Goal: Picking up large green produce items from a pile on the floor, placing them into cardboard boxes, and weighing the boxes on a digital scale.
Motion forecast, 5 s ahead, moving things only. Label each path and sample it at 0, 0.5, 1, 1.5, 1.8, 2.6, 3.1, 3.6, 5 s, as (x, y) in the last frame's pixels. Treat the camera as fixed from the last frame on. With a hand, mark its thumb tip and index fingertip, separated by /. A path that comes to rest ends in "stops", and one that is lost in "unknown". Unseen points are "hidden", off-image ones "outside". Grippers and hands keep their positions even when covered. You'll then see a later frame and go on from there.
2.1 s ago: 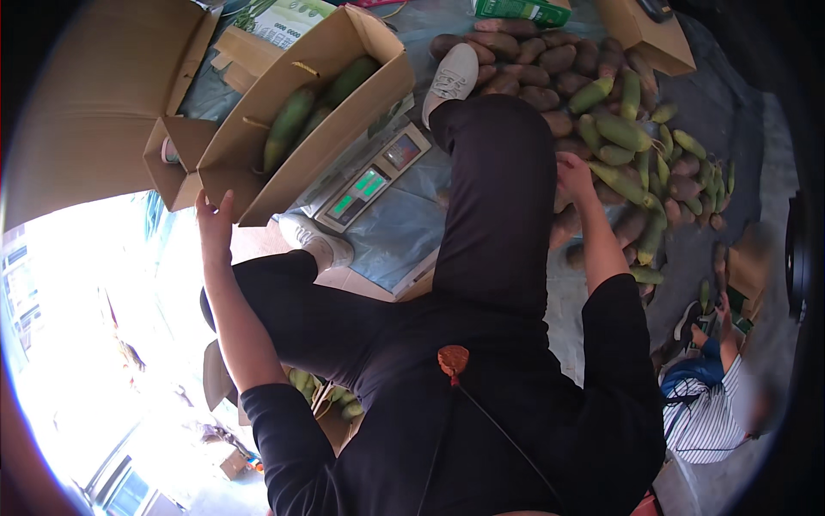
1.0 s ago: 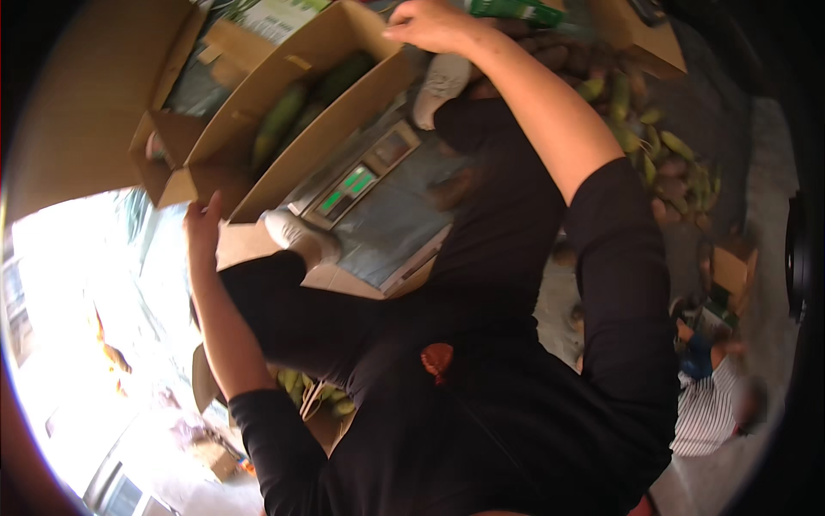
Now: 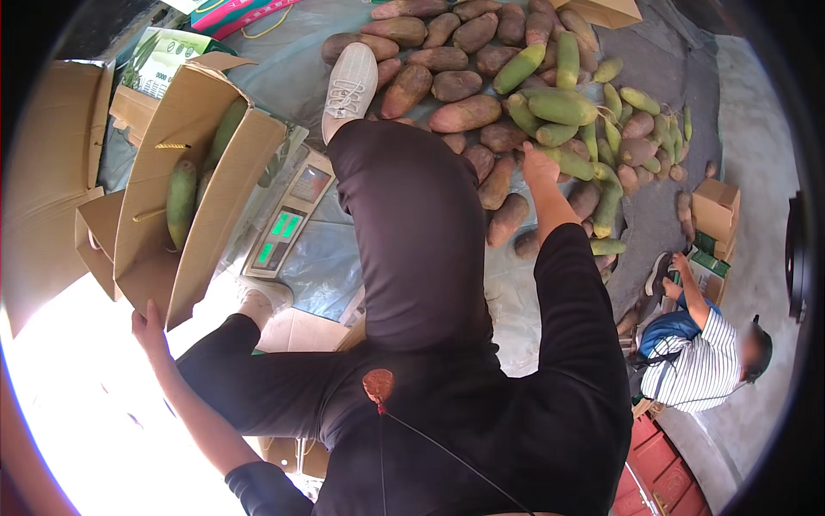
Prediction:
pale green radish: (570, 164) (570, 164) (549, 163) (324, 19) (112, 143) (223, 173) stops
left hand: (148, 301)/(148, 303) (149, 301)/(147, 301) (156, 292)/(157, 299) (159, 292)/(148, 289) (157, 292)/(143, 289) (151, 294)/(137, 295) (155, 289)/(144, 286) (155, 364)/(147, 365) (176, 360)/(179, 354)
right hand: (527, 160)/(526, 150) (525, 166)/(525, 166) (574, 152)/(576, 147) outside unknown

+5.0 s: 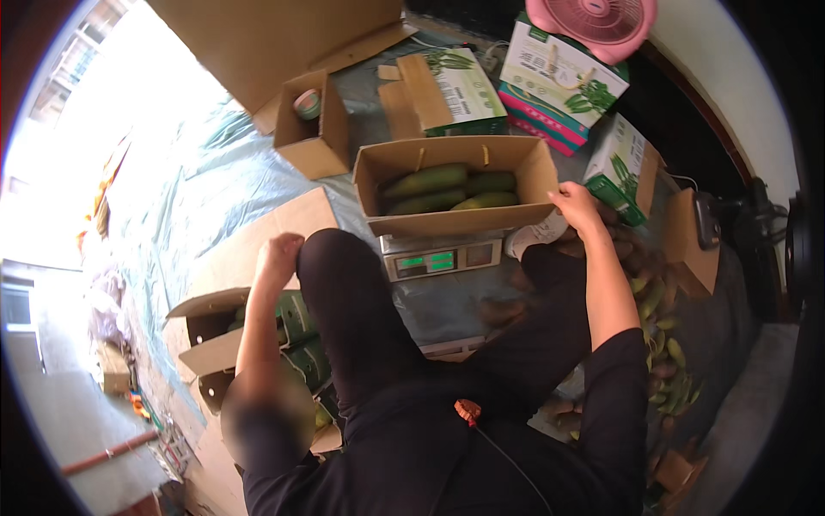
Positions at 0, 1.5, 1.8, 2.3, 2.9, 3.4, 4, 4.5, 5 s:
open cardboard radish box with yellow handles: (454, 187) (270, 254) (266, 272) (255, 256) stops
open cardboard radish box with tall flap: (445, 93) (445, 93) (445, 93) (445, 93) (445, 93) (464, 93) (447, 81) (462, 152) (465, 164)
left hand: (301, 239)/(303, 240) (205, 275)/(199, 277) (202, 293)/(201, 294) (268, 239)/(269, 237) (412, 136)/(402, 128) (439, 120)/(432, 125) (420, 101)/(416, 97) (385, 206)/(386, 199) (372, 223)/(385, 213)
right hand: (552, 192)/(556, 193) (335, 235)/(341, 234) (357, 227)/(369, 229) (484, 248)/(485, 247) (499, 265)/(501, 255) (514, 271)/(516, 258) (503, 267)/(508, 255) (484, 258)/(487, 247) (461, 254)/(467, 244)

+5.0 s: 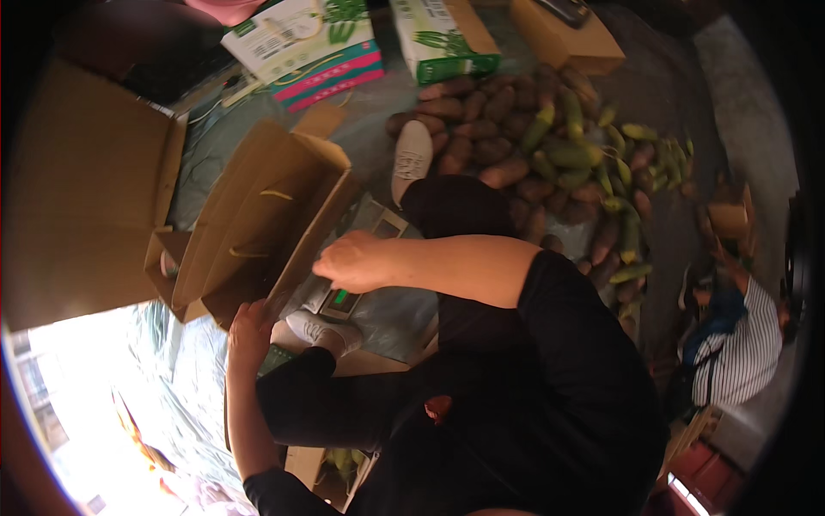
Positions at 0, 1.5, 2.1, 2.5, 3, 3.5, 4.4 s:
open cardboard radish box with tall flap: (268, 219) (278, 233) (280, 234) (278, 229) (272, 228) (262, 235) (275, 229)
tapered green radish: hidden (559, 232) (564, 225) (556, 233) (541, 228) (415, 128) hidden
left hand: (268, 324)/(268, 307) (284, 301)/(273, 274) (282, 301)/(272, 276) (283, 302)/(272, 279) (284, 304)/(275, 282) (291, 301)/(289, 288) (294, 302)/(290, 285)
right hand: (338, 287)/(335, 273) (454, 238)/(450, 232) (530, 235)/(538, 229) (534, 250)/(557, 250) (524, 247)/(535, 242) (458, 166)/(448, 123) (264, 255)/(247, 236)

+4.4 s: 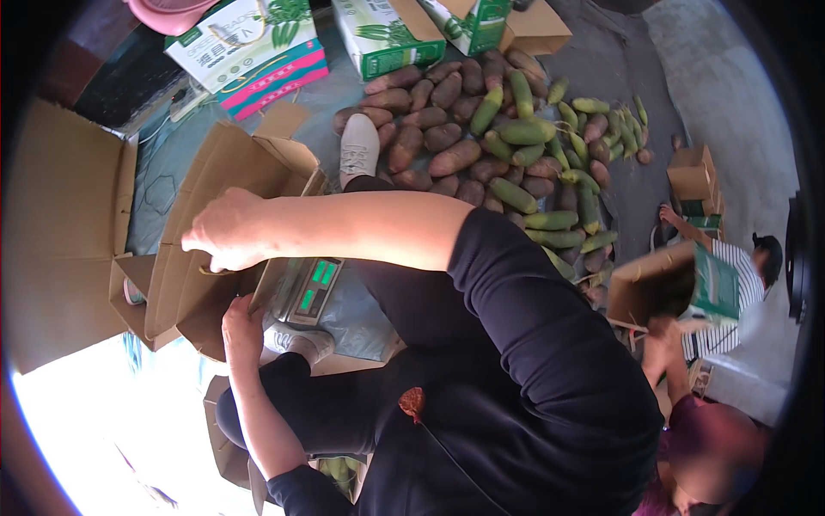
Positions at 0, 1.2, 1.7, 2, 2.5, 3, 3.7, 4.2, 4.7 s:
open cardboard radish box with tall flap: (232, 239) (238, 244) (237, 240) (237, 236) (241, 235) (237, 242) (248, 239) (251, 246) (244, 261)
thick green radish: hidden (499, 238) (498, 237) (496, 236) (456, 157) (194, 249) (264, 248) stops
white and green radish gift box: (673, 286) (673, 286) (673, 286) (673, 286) (673, 286) (673, 286) (396, 45) (395, 42) (365, 16)
right hand: (223, 265)/(204, 248) (462, 265)/(462, 259) (490, 248)/(509, 236) (487, 247)/(506, 233) (450, 172)/(458, 143) (230, 252)/(196, 219) (420, 126)/(449, 109) (427, 120)/(443, 115) (401, 63)/(401, 67)

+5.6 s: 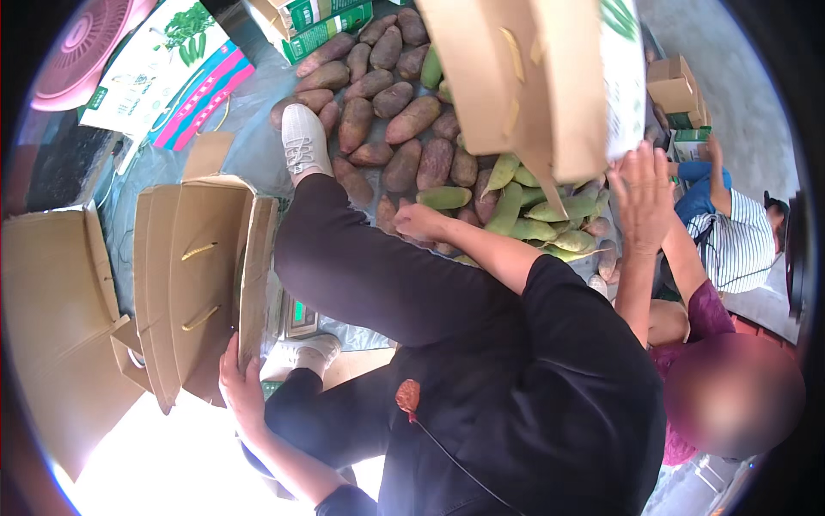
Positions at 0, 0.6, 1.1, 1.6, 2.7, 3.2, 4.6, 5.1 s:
white and green radish gift box: (541, 77) (541, 77) (427, 38) (455, 45) outside stops
right hand: (397, 229)/(395, 228) (460, 138)/(472, 130) (476, 68)/(470, 75) (526, 119)/(513, 110) (437, 226)/(433, 223) (439, 210)/(432, 184) (169, 264)/(179, 208) (304, 175)/(299, 150)

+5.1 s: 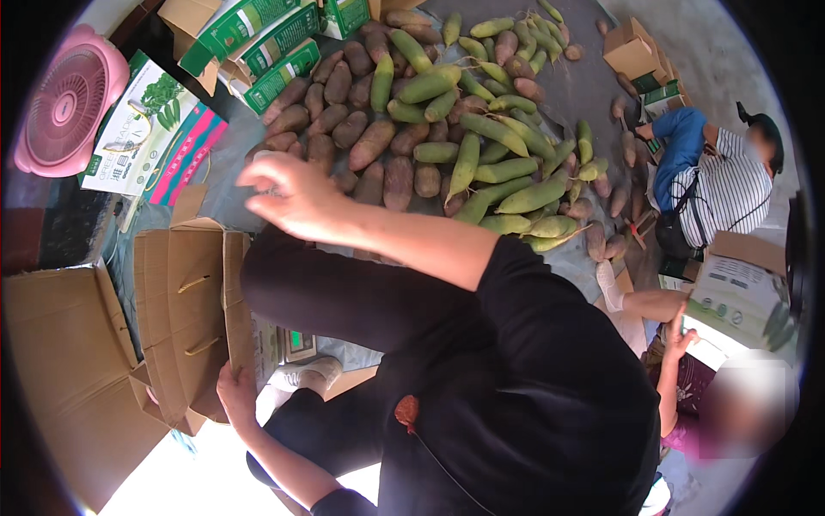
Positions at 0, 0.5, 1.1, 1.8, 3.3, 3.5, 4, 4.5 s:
open cardboard radish box with tall flap: (196, 322) (194, 322) (201, 312) (211, 310) (200, 324) (205, 312) stops
long green radish with root: (472, 210) (472, 210) (443, 230) (225, 174) hidden hidden (230, 306) (230, 306)
tapered green radish with root: (464, 165) (464, 165) (464, 165) (464, 165) (464, 165) (464, 165) (469, 165) (431, 167)
left hand: (242, 371)/(239, 359) (239, 375)/(234, 362) (250, 370)/(241, 356) (253, 371)/(247, 354) (236, 369)/(223, 361) (236, 365)/(224, 358) (242, 370)/(232, 361) (220, 385)/(220, 382)
right hand: (257, 207)/(250, 187) (448, 256)/(442, 247) (452, 231)/(437, 220) (261, 196)/(235, 156) (435, 222)/(436, 221) (432, 218)/(434, 215) (464, 170)/(474, 171) (450, 179)/(448, 180)

